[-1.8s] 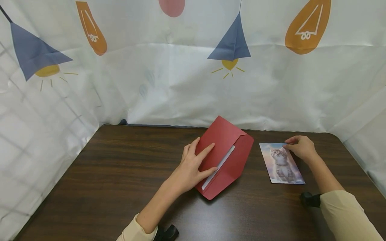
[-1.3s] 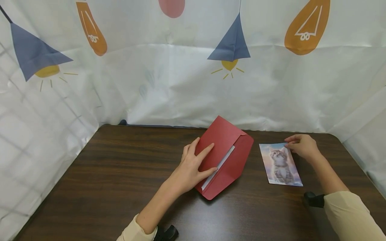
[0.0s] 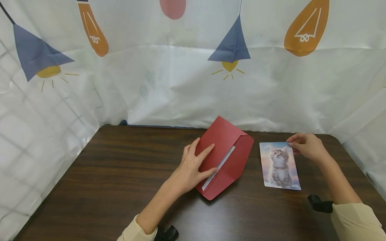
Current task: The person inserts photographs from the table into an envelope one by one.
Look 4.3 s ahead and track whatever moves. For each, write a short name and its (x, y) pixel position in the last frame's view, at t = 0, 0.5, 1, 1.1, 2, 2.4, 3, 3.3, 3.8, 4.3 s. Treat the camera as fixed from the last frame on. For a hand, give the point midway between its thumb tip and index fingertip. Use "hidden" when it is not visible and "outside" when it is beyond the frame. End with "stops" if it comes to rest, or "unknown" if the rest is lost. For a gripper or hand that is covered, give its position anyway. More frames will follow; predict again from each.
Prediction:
red envelope: (222, 157) (222, 156) (221, 155) (221, 155) (217, 153) stops
kitten photograph: (280, 165) (279, 164) (275, 163) (273, 163) (267, 162) (265, 162) (263, 163) (261, 164) (255, 165) (247, 166)
left hand: (209, 159) (209, 160) (209, 159) (208, 159) (205, 156) stops
right hand: (286, 144) (288, 143) (287, 142) (287, 141) (284, 142) (282, 142) (280, 143) (279, 143) (273, 144) (264, 145)

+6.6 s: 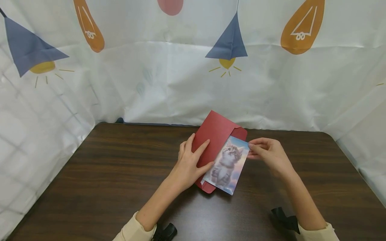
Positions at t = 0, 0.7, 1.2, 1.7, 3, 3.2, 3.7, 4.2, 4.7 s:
red envelope: (216, 150) (216, 150) (216, 151) (217, 151) (220, 153) (221, 154) (222, 155) (222, 156) (223, 162)
kitten photograph: (228, 165) (223, 165) (222, 165) (221, 165) (221, 165) (221, 165) (222, 166) (222, 167) (223, 171)
left hand: (205, 154) (205, 154) (205, 154) (206, 154) (210, 158) (211, 158) (212, 159) (213, 161) (214, 163)
right hand: (244, 146) (240, 146) (239, 147) (237, 148) (232, 148) (231, 148) (232, 148) (232, 147) (233, 151)

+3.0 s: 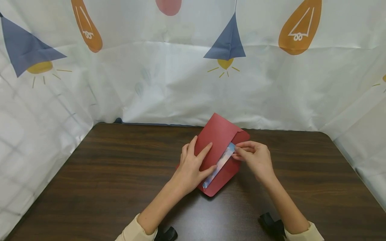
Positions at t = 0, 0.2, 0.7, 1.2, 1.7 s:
red envelope: (218, 153) (219, 154) (220, 155) (221, 156) (222, 162)

